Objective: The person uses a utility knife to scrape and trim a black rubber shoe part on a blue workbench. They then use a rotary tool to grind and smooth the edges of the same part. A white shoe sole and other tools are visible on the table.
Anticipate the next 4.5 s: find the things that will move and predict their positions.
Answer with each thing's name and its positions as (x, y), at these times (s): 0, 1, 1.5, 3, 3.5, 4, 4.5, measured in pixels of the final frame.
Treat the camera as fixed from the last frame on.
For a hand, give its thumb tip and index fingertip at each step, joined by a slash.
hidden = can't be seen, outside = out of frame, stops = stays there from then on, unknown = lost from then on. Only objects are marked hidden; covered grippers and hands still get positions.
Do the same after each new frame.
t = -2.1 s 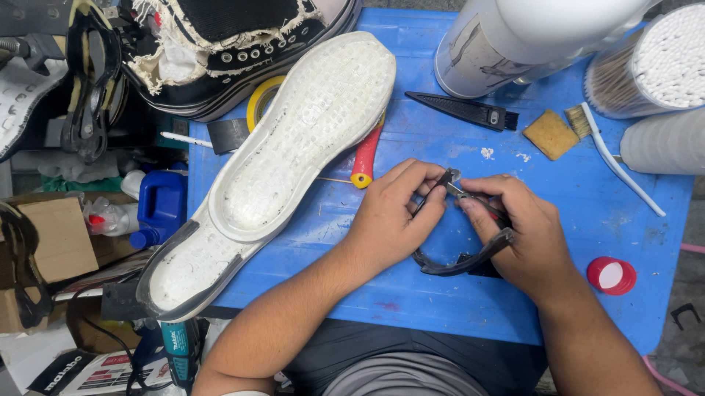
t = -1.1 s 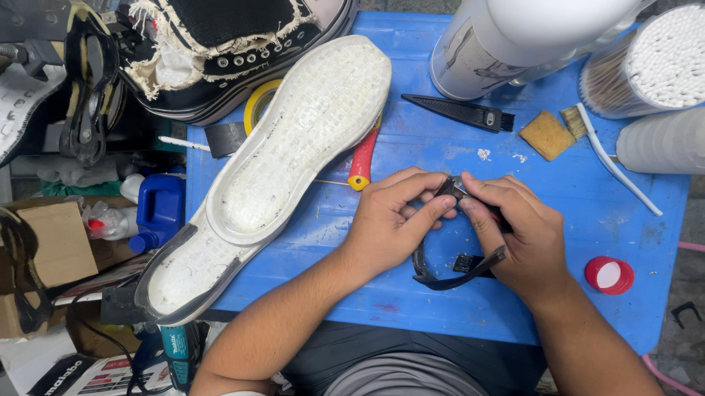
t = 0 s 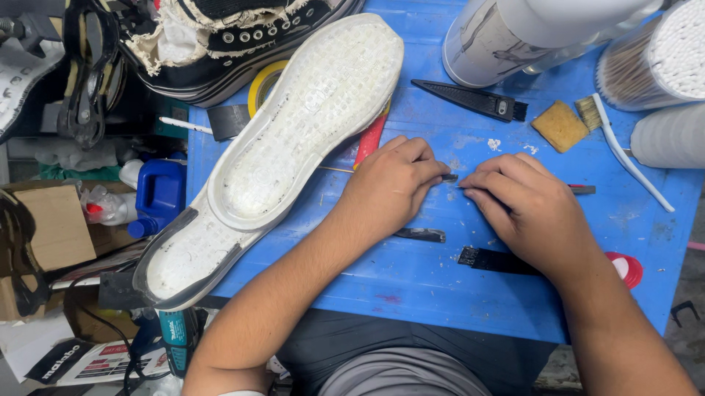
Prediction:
curved black rubber shoe part: (405, 233) (404, 229) (402, 241) (455, 249) (451, 248) (451, 249) (447, 253)
black and red utility knife: (575, 189) (563, 167) (524, 190) (512, 187) (508, 190) (512, 190) (513, 186)
left hand: (434, 182)/(445, 172) (448, 178)/(455, 165) (450, 167)/(459, 155) (466, 179)/(467, 159) stops
right hand: (469, 196)/(468, 185) (476, 195)/(471, 187) (489, 176)/(502, 168) (481, 179)/(489, 161) (478, 181)/(484, 170) (484, 174)/(490, 167) (479, 182)/(488, 161)

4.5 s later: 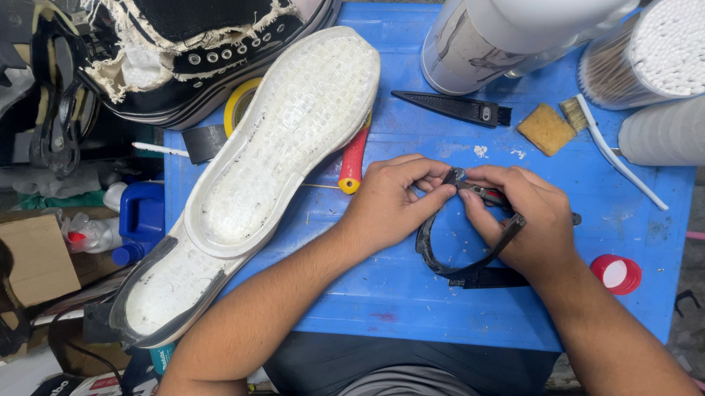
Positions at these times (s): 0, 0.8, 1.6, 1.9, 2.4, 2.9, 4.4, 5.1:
curved black rubber shoe part: (436, 267) (440, 267) (438, 268) (431, 272) (378, 264) stops
black and red utility knife: (498, 197) (489, 194) (490, 195) (497, 192) (481, 205) (572, 202) stops
left hand: (450, 191)/(450, 172) (453, 194)/(450, 177) (451, 195)/(449, 178) (452, 197)/(450, 180) (434, 209)/(442, 194) (436, 211)/(441, 202) stops
right hand: (464, 194)/(471, 172) (466, 191)/(465, 164) (465, 194)/(466, 169) (470, 186)/(471, 167) (460, 217)/(463, 201) (461, 218)/(462, 206) (459, 214)/(460, 205) (460, 211)/(463, 200)

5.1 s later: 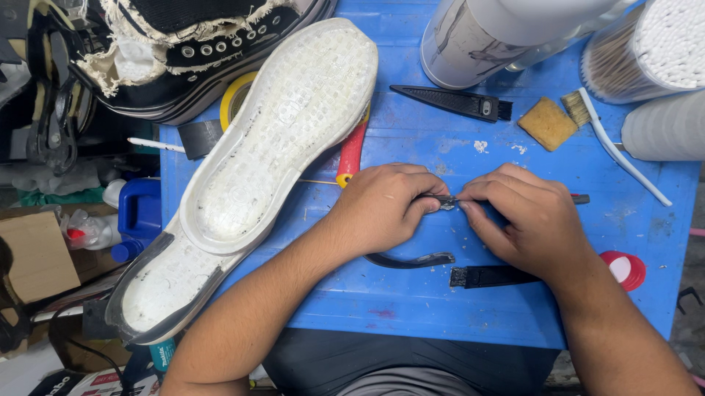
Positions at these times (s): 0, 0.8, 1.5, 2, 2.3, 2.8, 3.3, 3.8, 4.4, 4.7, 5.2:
black and red utility knife: (577, 199) (576, 210) (577, 206) (579, 202) (583, 210) (582, 210) (581, 203) (577, 200) (581, 218) (576, 216) (496, 200)
left hand: (439, 205)/(442, 196) (440, 200)/(447, 189) (437, 201)/(450, 191) (438, 203)/(447, 196) (438, 197)/(449, 187) (437, 197)/(446, 187) (438, 198)/(445, 189) (438, 199)/(445, 194) (438, 198)/(449, 188) (436, 198)/(447, 187) (437, 188)/(446, 173)
right hand: (464, 208)/(467, 197) (460, 219)/(465, 209) (469, 207)/(468, 201) (476, 212)/(466, 208) (473, 221)/(465, 215) (474, 203)/(470, 197) (476, 202)/(471, 197) (475, 211)/(466, 207) (468, 206)/(467, 204) (466, 208)/(469, 206) (465, 194)/(470, 183)

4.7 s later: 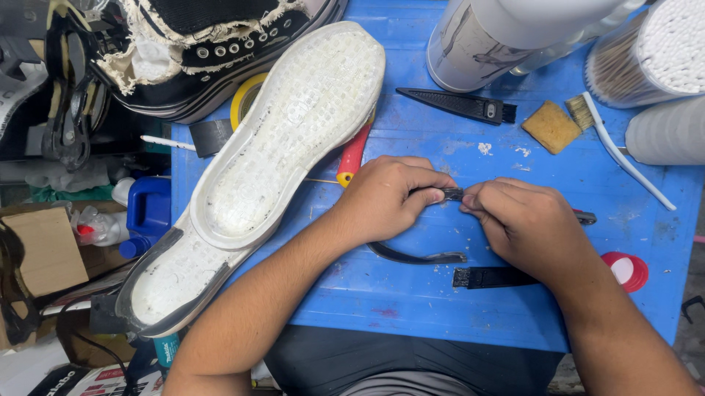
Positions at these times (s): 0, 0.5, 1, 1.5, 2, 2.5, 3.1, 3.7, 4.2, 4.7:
curved black rubber shoe part: (387, 253) (390, 252) (419, 252) (420, 260) (419, 260) (418, 262) (403, 253) (416, 263) (407, 261) (401, 258)
black and red utility knife: (582, 217) (501, 200) (505, 191) (499, 195) (576, 223) (577, 225) (515, 196) (519, 197) (515, 200) (514, 211)
left hand: (442, 198)/(453, 187) (443, 187)/(452, 173) (447, 178)/(443, 164) (451, 182)/(452, 168) (450, 182)/(450, 166) (451, 182)/(450, 167) (453, 190)/(458, 172) stops
right hand: (471, 208)/(474, 206) (470, 194)/(476, 183) (478, 177)/(486, 169) (474, 179)/(482, 171) (467, 184)/(476, 178) (469, 181)/(478, 175) (479, 185)/(483, 172) (482, 185)/(491, 175) (480, 189)/(487, 177) (478, 193)/(483, 183)

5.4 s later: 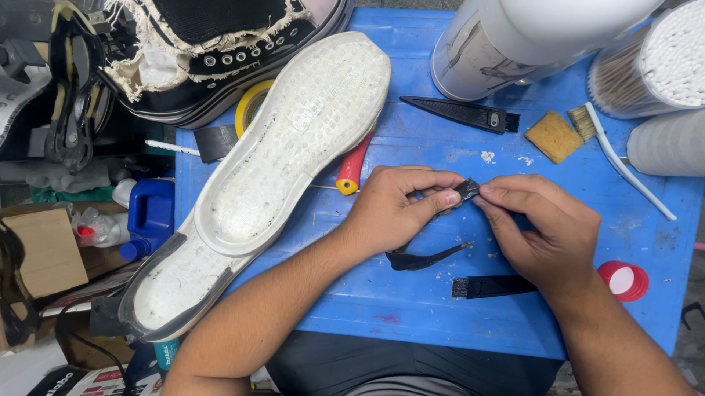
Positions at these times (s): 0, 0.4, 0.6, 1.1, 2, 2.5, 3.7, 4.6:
curved black rubber shoe part: (401, 261) (400, 260) (400, 259) (425, 271) (428, 272) (429, 272) (424, 267) (433, 280)
black and red utility knife: (518, 218) (512, 219) (510, 219) (517, 199) (493, 197) (498, 196) (582, 220) (571, 226)
black brush with pointed handle: (463, 113) (463, 113) (463, 113) (463, 113) (463, 113) (463, 113) (448, 128) (436, 170)
left hand: (458, 200)/(461, 181) (456, 199)/(462, 181) (455, 199)/(462, 179) (446, 205)/(460, 174) (451, 203)/(452, 177) (451, 199)/(451, 173) (433, 185)/(438, 167) (447, 199)/(447, 182)
right hand: (479, 198)/(487, 190) (473, 200)/(482, 194) (470, 203)/(481, 199) (481, 189)/(498, 178) (467, 191)/(474, 184) (473, 181)/(479, 175) (477, 177)/(487, 170) (465, 200)/(469, 185)

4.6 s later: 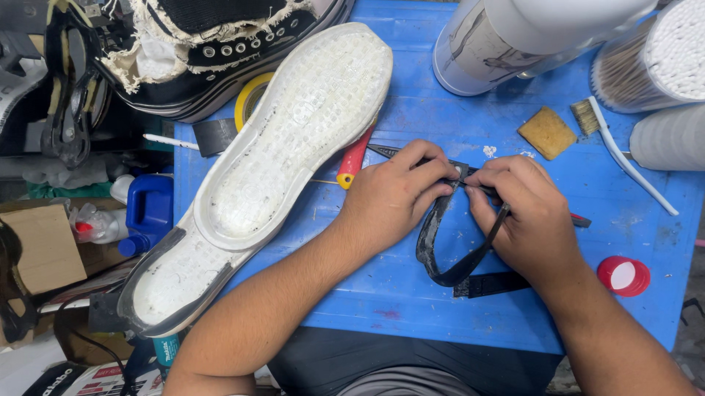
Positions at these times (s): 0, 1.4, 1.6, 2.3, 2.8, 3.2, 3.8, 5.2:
curved black rubber shoe part: (436, 275) (440, 276) (441, 276) (439, 280) (430, 290) stops
black and red utility knife: (577, 220) (572, 228) (574, 224) (585, 223) (582, 232) (579, 235) (576, 239) (575, 246)
left hand: (451, 193)/(451, 176) (451, 198)/(449, 185) (451, 199)/(451, 183) (450, 200)/(442, 187) (442, 221)/(443, 206) (437, 218)/(449, 195) (443, 213)/(449, 190) (440, 210)/(448, 187)
right hand: (469, 194)/(473, 179) (466, 196)/(472, 185) (463, 201)/(468, 192) (471, 202)/(476, 190) (469, 208)/(474, 195) (465, 212)/(466, 198) (462, 207)/(466, 196) (461, 208)/(464, 197)

